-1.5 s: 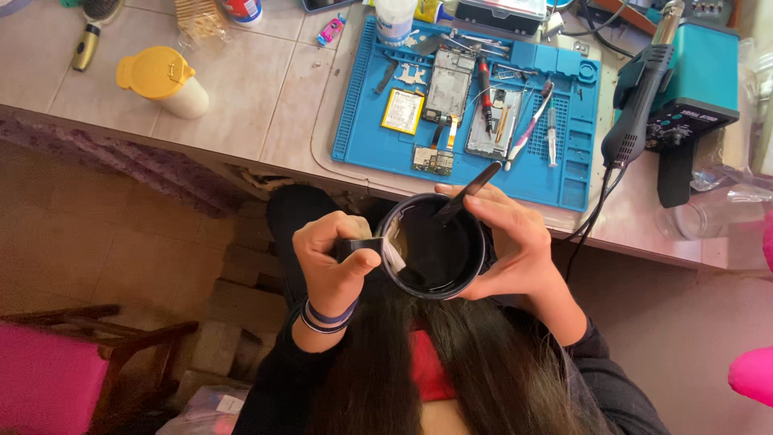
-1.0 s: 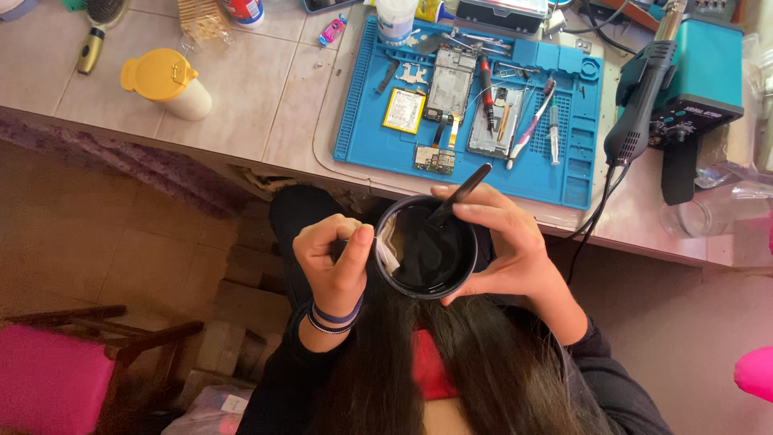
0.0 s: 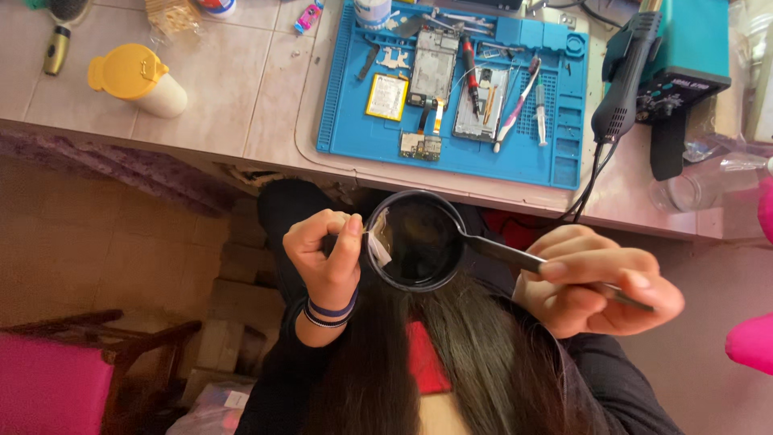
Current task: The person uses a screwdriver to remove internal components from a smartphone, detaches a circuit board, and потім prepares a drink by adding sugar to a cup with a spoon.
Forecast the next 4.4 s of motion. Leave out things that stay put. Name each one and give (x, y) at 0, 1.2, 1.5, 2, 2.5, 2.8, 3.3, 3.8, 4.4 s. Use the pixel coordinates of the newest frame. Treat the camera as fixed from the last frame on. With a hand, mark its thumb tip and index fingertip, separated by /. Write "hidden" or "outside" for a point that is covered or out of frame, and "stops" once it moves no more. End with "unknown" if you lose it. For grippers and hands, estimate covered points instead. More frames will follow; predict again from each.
dark mug with tea bag: (415, 240) (407, 245) (406, 246) (405, 251) (407, 254) (412, 262) (424, 294) (429, 303) (432, 318)
ornate metal spoon: (513, 257) (481, 215) (480, 217) (469, 219) (471, 217) (474, 219) (484, 224) (497, 210) (508, 220)
left hand: (354, 217)/(349, 250) (344, 221)/(335, 255) (344, 221)/(335, 255) (341, 224)/(332, 259) (343, 226)/(334, 261) (349, 229)/(337, 264) (362, 248)/(334, 279) (368, 252)/(340, 281) (371, 267)/(340, 292)
right hand: (581, 296)/(616, 271) (605, 161)/(582, 156) (603, 164)/(583, 151) (578, 149)/(573, 141) (577, 146)/(562, 147) (575, 129)/(559, 134) (573, 103)/(559, 112) (589, 78)/(569, 83) (616, 54)/(590, 67)

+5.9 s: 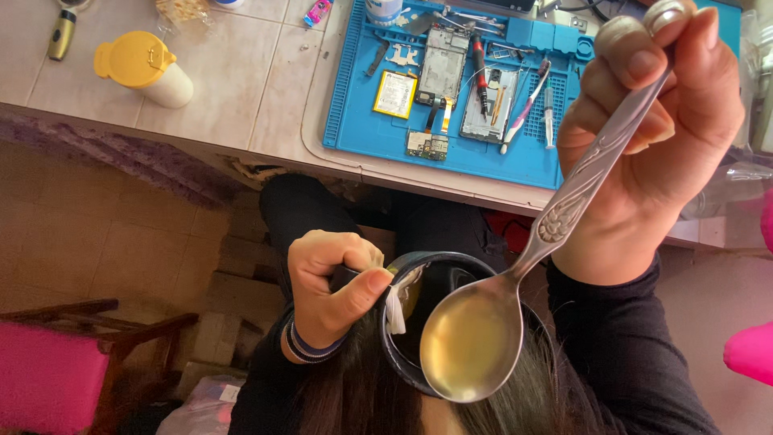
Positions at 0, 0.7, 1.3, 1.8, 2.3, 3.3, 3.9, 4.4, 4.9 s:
dark mug with tea bag: (452, 324) (453, 332) (452, 332) (450, 332) (443, 322) (434, 299) stops
ornate metal spoon: (554, 226) (579, 253) (604, 287) (622, 296) (570, 230) (517, 217) (505, 221) (500, 227) (498, 229)
left hand: (388, 273)/(351, 293) (389, 283)/(352, 299) (389, 282)/(360, 301) (391, 283)/(358, 301) (383, 276)/(353, 294) (374, 257)/(342, 281) stops
right hand: (695, 27)/(665, 40) (733, 16)/(693, 30) (757, 26)/(725, 26) (737, 82)/(739, 50) (710, 33)/(689, 67) (668, 69)/(637, 78) (625, 83)/(612, 83) (620, 94)/(603, 94) (621, 96)/(599, 96)

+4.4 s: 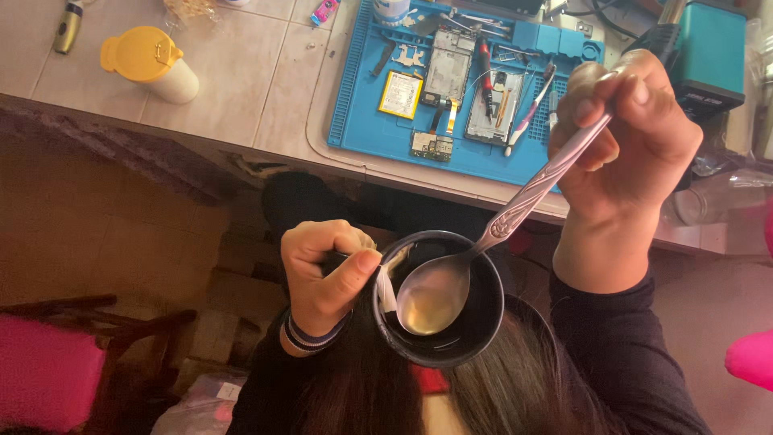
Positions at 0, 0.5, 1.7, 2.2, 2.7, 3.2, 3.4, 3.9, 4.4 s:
dark mug with tea bag: (437, 298) (439, 298) (438, 297) (441, 306) (446, 326) (451, 343) stops
ornate metal spoon: (504, 225) (502, 227) (503, 221) (519, 215) (543, 227) (573, 243) (587, 260) (608, 275) (624, 293)
left hand: (379, 253)/(346, 276) (378, 254)/(345, 277) (380, 253)/(348, 276) (382, 259)/(345, 279) (388, 274)/(354, 292) (387, 289)/(363, 305) (391, 288)/(363, 305) (395, 282)/(367, 301) (397, 284)/(369, 302)
right hand: (626, 95)/(609, 94) (627, 97)/(605, 97) (614, 88)/(602, 89) (639, 68)/(627, 65) (679, 50)/(649, 51) (734, 37)/(701, 45) (749, 45)/(720, 50) (745, 75)/(747, 50) (757, 142)/outside

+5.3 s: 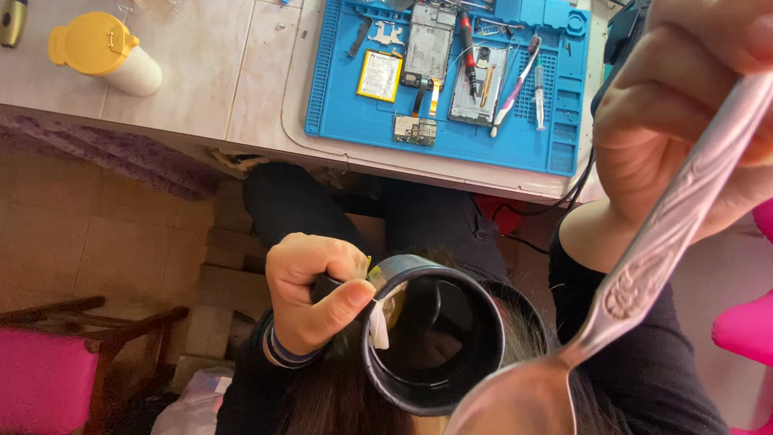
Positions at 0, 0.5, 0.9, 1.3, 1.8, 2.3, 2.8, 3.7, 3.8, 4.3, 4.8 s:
dark mug with tea bag: (434, 337) (426, 323) (422, 311) (422, 308) (420, 305) (416, 299) stops
ornate metal spoon: (628, 290) (547, 218) (524, 209) (524, 207) (508, 213) (487, 217) (478, 222) (476, 212) stops
left hand: (372, 286)/(349, 304) (358, 272)/(327, 292) (359, 264)/(327, 287) (359, 260)/(328, 283) (355, 259)/(329, 283) (353, 254)/(322, 280) stops
right hand: outside (749, 6)/(707, 11) (711, 36)/(668, 44) (706, 31)/(659, 49) (656, 55)/(630, 61) (627, 79)/(603, 81) (608, 86)/(584, 92) (583, 79)/(562, 82) (584, 80)/(565, 80) stops

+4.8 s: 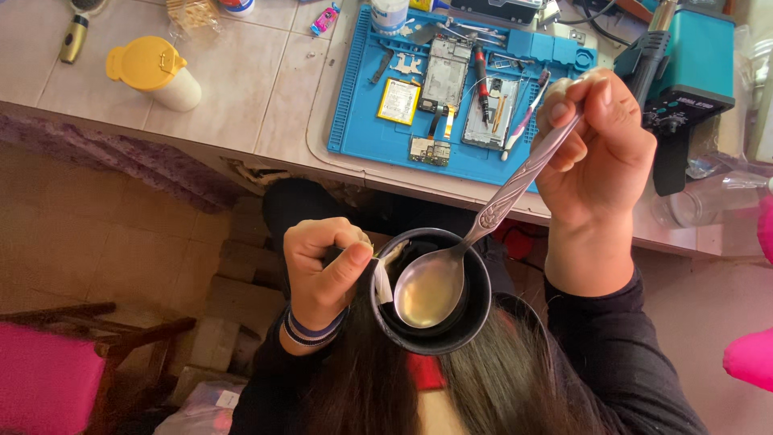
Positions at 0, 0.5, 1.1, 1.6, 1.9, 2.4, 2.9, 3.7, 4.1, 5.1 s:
dark mug with tea bag: (431, 291) (431, 291) (428, 285) (431, 287) (430, 286) (430, 288) (434, 302) (439, 310) (440, 314) (446, 315)
ornate metal spoon: (492, 215) (494, 213) (496, 207) (500, 207) (498, 209) (502, 211) (524, 215) (589, 240) (619, 268) (689, 372)
left hand: (370, 247)/(347, 273) (369, 243)/(355, 271) (370, 237)/(348, 268) (370, 239)/(355, 268) (371, 240)/(357, 268) (372, 240)/(352, 269) (376, 254)/(347, 278) (384, 260)/(352, 281) (385, 263)/(356, 285) (392, 265)/(359, 286)
right hand: (594, 100)/(573, 101) (595, 97)/(577, 98) (613, 91)/(589, 94) (618, 91)/(597, 90) (611, 96)/(596, 94) (618, 96)/(599, 97) (668, 79)/(644, 81) (761, 63)/(747, 51) (753, 104)/(767, 81) outside

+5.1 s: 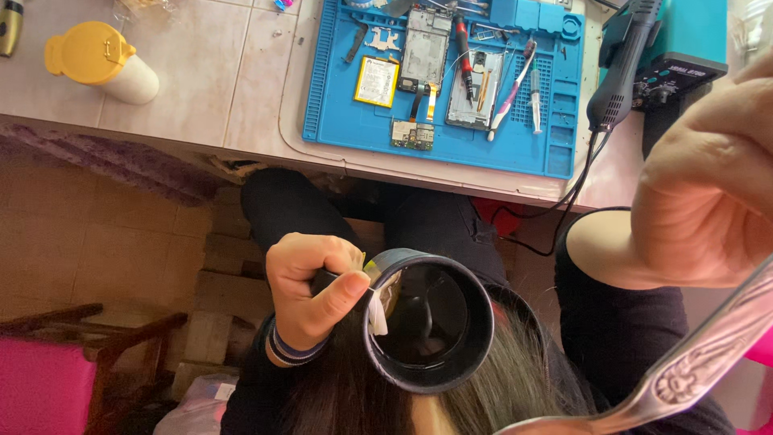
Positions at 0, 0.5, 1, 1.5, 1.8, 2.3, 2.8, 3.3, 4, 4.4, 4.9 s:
dark mug with tea bag: (429, 323) (422, 310) (413, 293) (414, 285) (413, 287) (416, 283) (417, 288) (419, 294) (418, 300) stops
ornate metal spoon: (682, 377) (611, 257) (523, 210) (480, 223) (482, 209) (495, 185) (556, 198) (589, 231) (617, 270) (620, 296) (650, 342)
left hand: (367, 275)/(335, 295) (359, 264)/(336, 287) (347, 251)/(320, 277) (347, 240)/(327, 272) (348, 240)/(327, 272) (352, 234)/(331, 268) (354, 238)/(338, 270) (355, 246)/(334, 277) (353, 255)/(328, 283) (353, 261)/(330, 287) (351, 264)/(329, 286)
right hand: outside (760, 104)/(769, 85) (691, 81)/(659, 85) (632, 103)/(602, 109) (627, 87)/(598, 87) (644, 59)/(617, 52) (739, 20)/(710, 13) outside/(758, 16) outside/(751, 47) outside/(751, 56) outside

